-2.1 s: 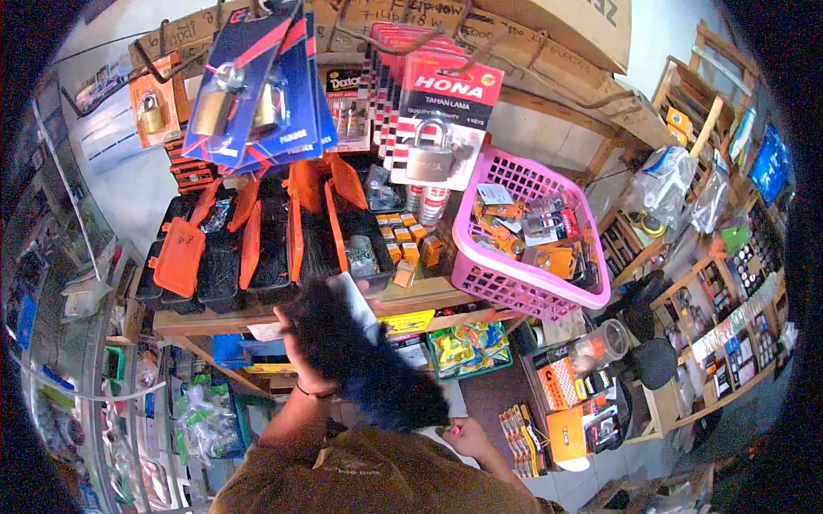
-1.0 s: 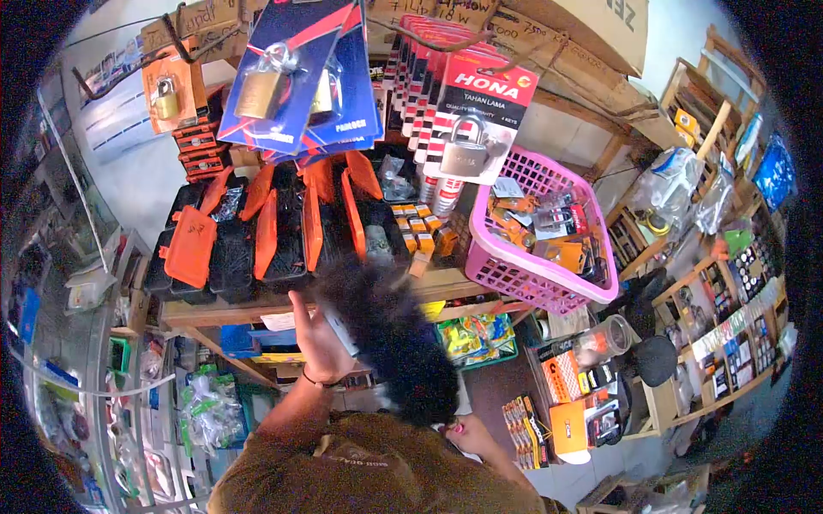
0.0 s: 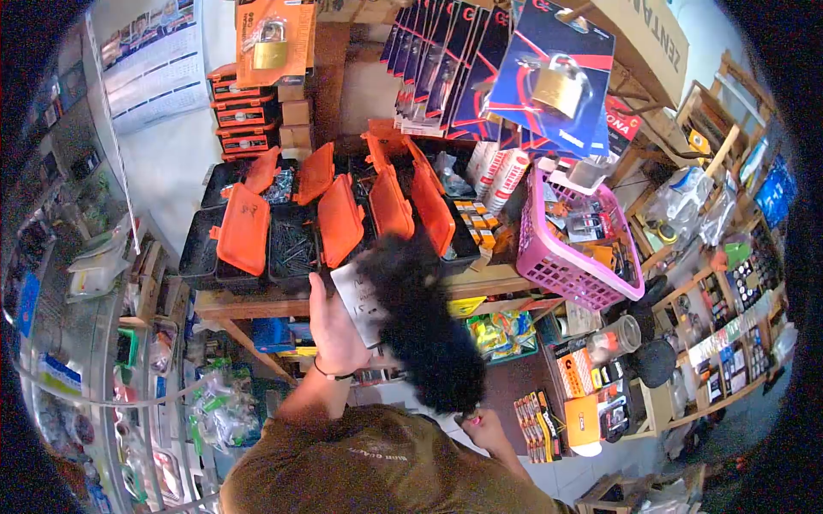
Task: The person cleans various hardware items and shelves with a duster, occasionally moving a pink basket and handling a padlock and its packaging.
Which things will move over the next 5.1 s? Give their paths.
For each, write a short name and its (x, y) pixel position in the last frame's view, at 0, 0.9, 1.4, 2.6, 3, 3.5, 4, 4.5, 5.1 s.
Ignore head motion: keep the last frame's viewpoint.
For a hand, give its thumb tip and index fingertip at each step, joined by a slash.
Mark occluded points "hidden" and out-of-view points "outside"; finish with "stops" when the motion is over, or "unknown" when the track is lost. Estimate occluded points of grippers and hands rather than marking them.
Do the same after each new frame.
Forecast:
black feather duster with pink handle: (427, 337) (447, 331) (436, 340) (448, 336) (396, 376) (425, 349) (444, 338) (441, 328) (429, 334)
brass padlock on orange card: (360, 305) (374, 293) (361, 295) (375, 299) (392, 289) (388, 260) (373, 297) (366, 292) (355, 298)
left hand: (298, 277)/(366, 251) (321, 268)/(382, 238) (315, 272)/(376, 241) (317, 280)/(370, 246) (335, 271)/(389, 249) (339, 271)/(388, 248) (318, 274)/(368, 241) (304, 273)/(361, 240) (308, 277)/(364, 244)
right hand: (457, 423)/(467, 429) (468, 424)/(477, 428) (466, 420)/(474, 425) (471, 427)/(477, 428) (471, 433)/(481, 435) (472, 428)/(483, 432) stops

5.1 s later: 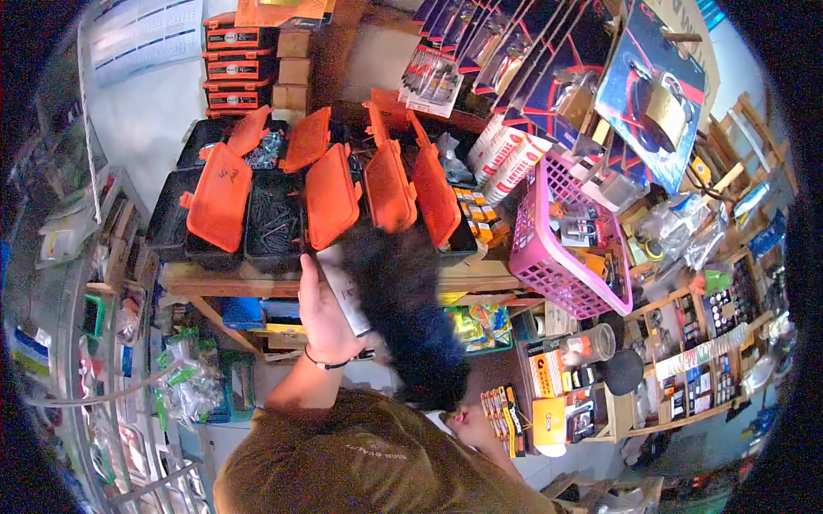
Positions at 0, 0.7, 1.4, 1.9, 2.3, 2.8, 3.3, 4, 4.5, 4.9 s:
black feather duster with pink handle: (414, 328) (484, 259) (488, 189) (479, 190) (487, 187) stops
brass padlock on orange card: (345, 290) (350, 305) (277, 364) (264, 333) (197, 213) hidden outside outside stops
left hand: (292, 261)/(361, 228) (282, 270)/(342, 240) (256, 314)/(228, 254) (253, 269)/(232, 219) (210, 127)/(163, 56) unknown
right hand: (448, 420)/(454, 424) (493, 379)/(497, 388) (504, 268)/(506, 250) (494, 272)/(505, 250) (476, 290)/(481, 243) unknown

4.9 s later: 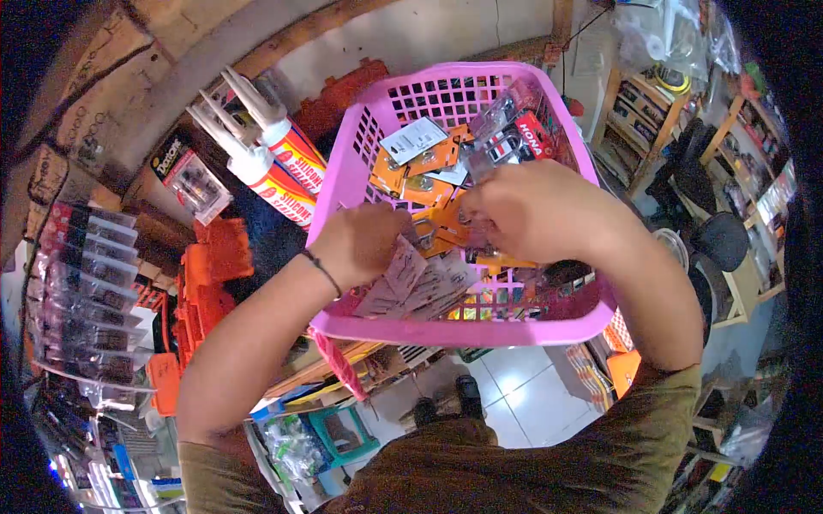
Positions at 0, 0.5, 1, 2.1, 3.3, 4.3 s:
black feather duster with pink handle: (267, 244) (267, 244) (267, 244) (267, 244) (316, 396) (306, 454)
brass padlock on orange card: (426, 190) (432, 191) (435, 187) (233, 490) (243, 476) (211, 452)
left hand: (393, 242)/(401, 228) (421, 188)/(417, 176) (432, 162)/(424, 155) (215, 471)/(242, 441) (231, 474)/(236, 442) (201, 446)/(212, 420)
right hand: (501, 228)/(492, 214) (482, 233)/(492, 215) (489, 223)/(498, 212) (296, 478)/(291, 454) (429, 441)/(426, 429) (384, 452)/(391, 448)

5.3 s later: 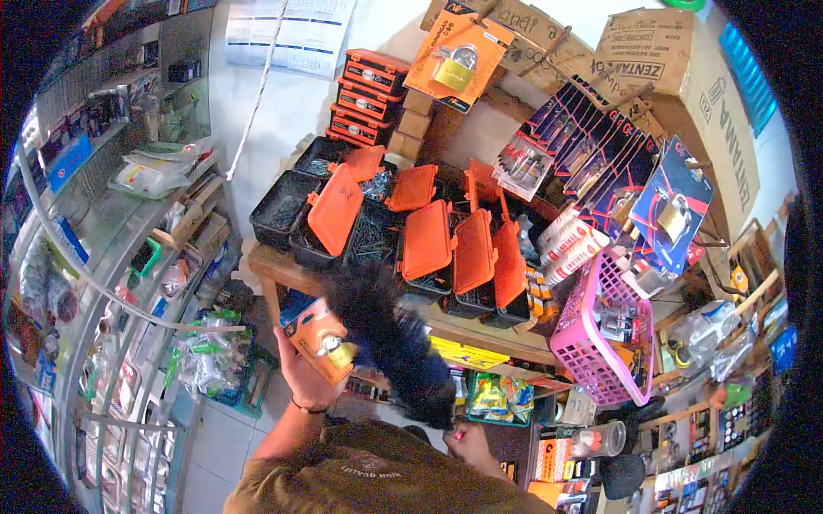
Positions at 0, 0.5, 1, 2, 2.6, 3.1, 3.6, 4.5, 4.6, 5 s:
black feather duster with pink handle: (401, 353) (409, 364) (390, 384) (383, 402) (371, 423) (407, 385) (414, 377) (413, 375) (386, 409) (432, 383)
brass padlock on orange card: (324, 341) (331, 345) (321, 346) hidden (366, 347) (352, 359) (354, 350) (357, 349) (379, 334) (381, 349)
left hand: (266, 325)/(316, 299) (275, 332)/(322, 303) (293, 328)/(347, 307) (310, 330)/(371, 313) (339, 328)/(379, 313) (324, 330)/(372, 314) (300, 326)/(354, 309) (318, 321)/(365, 308) (345, 315)/(390, 305) (344, 320)/(394, 304)
right hand: (445, 440)/(453, 441) (459, 435)/(468, 437) (452, 447)/(462, 448) (447, 468)/(453, 468) (456, 463)/(460, 464) (456, 461)/(463, 463) (457, 456)/(462, 458) (460, 452)/(469, 456) (459, 460)/(468, 461) (470, 463)/(474, 465)

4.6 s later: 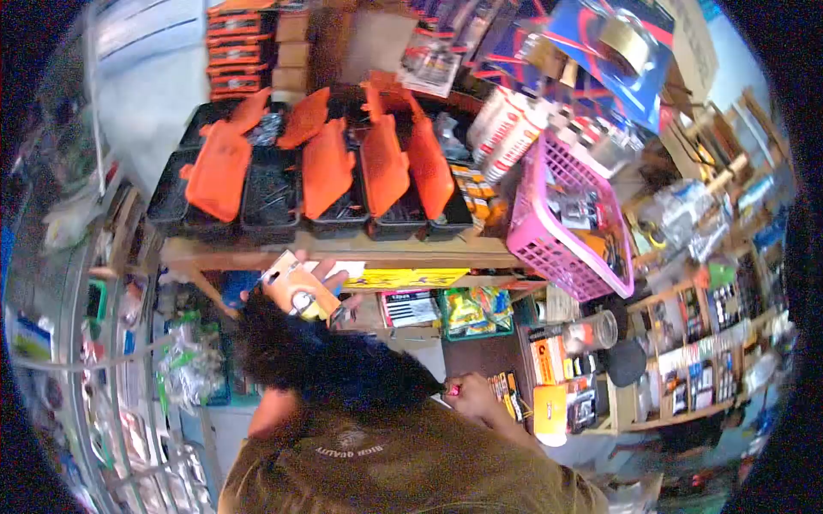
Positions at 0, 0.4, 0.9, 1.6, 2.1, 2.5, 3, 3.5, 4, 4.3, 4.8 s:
black feather duster with pink handle: (345, 366) (383, 324) (362, 363) (375, 305) (368, 309) (340, 371) (342, 349) (348, 332) (373, 323) (367, 324) (360, 337)
brass padlock on orange card: (300, 290) (308, 307) (328, 280) (293, 295) (286, 305) (302, 289) (313, 264) (313, 265) (298, 300) (287, 296) (336, 271)
left hand: (257, 283)/(302, 254) (259, 288)/(307, 252) (271, 279)/(326, 251) (244, 273)/(290, 235) (223, 293)/(264, 260) (247, 281)/(306, 248) (271, 253)/(322, 222) (265, 275)/(309, 237) (309, 308)/(318, 262) (288, 309)/(305, 276) (287, 284)/(323, 236)
right hand: (444, 395)/(454, 393) (456, 396)/(462, 397) (454, 396)/(460, 398) (447, 388)/(451, 389) (438, 398)/(441, 398) (440, 399)/(444, 398) (447, 376)/(450, 377) (440, 370)/(443, 370) (457, 376)/(469, 375) (462, 365)/(471, 364) (454, 364)/(463, 364)

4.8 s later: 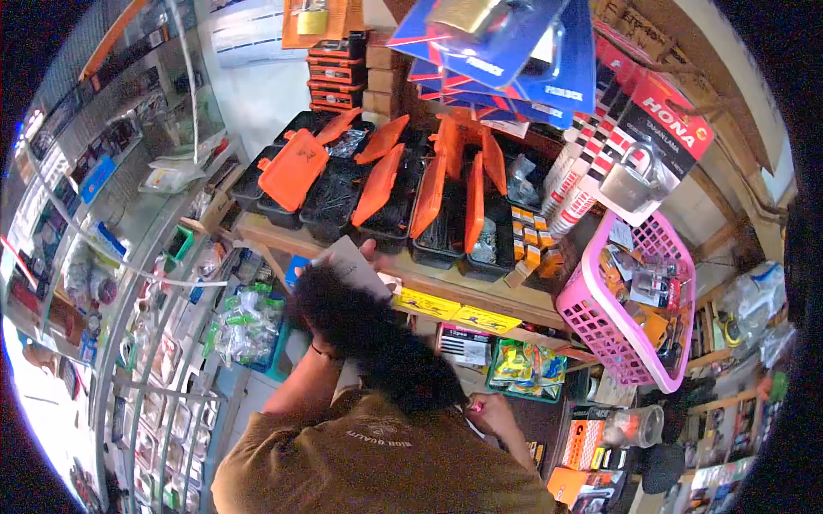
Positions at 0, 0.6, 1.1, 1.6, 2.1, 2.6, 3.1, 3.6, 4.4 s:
black feather duster with pink handle: (386, 350) (400, 346) (393, 337) (422, 316) (430, 318) (393, 344) (434, 319) (422, 340) (404, 343)
brass padlock on orange card: (351, 271) (382, 268) (361, 267) (345, 294) (340, 289) (357, 270) (346, 287) (341, 264) (323, 266)
left hand: (305, 266)/(350, 239) (340, 260)/(388, 249) (305, 264)/(359, 241) (305, 260)/(364, 236) (295, 266)/(351, 240) (303, 258)/(364, 236) (300, 264)/(351, 242) (307, 262)/(368, 240) (277, 268)/(341, 240)

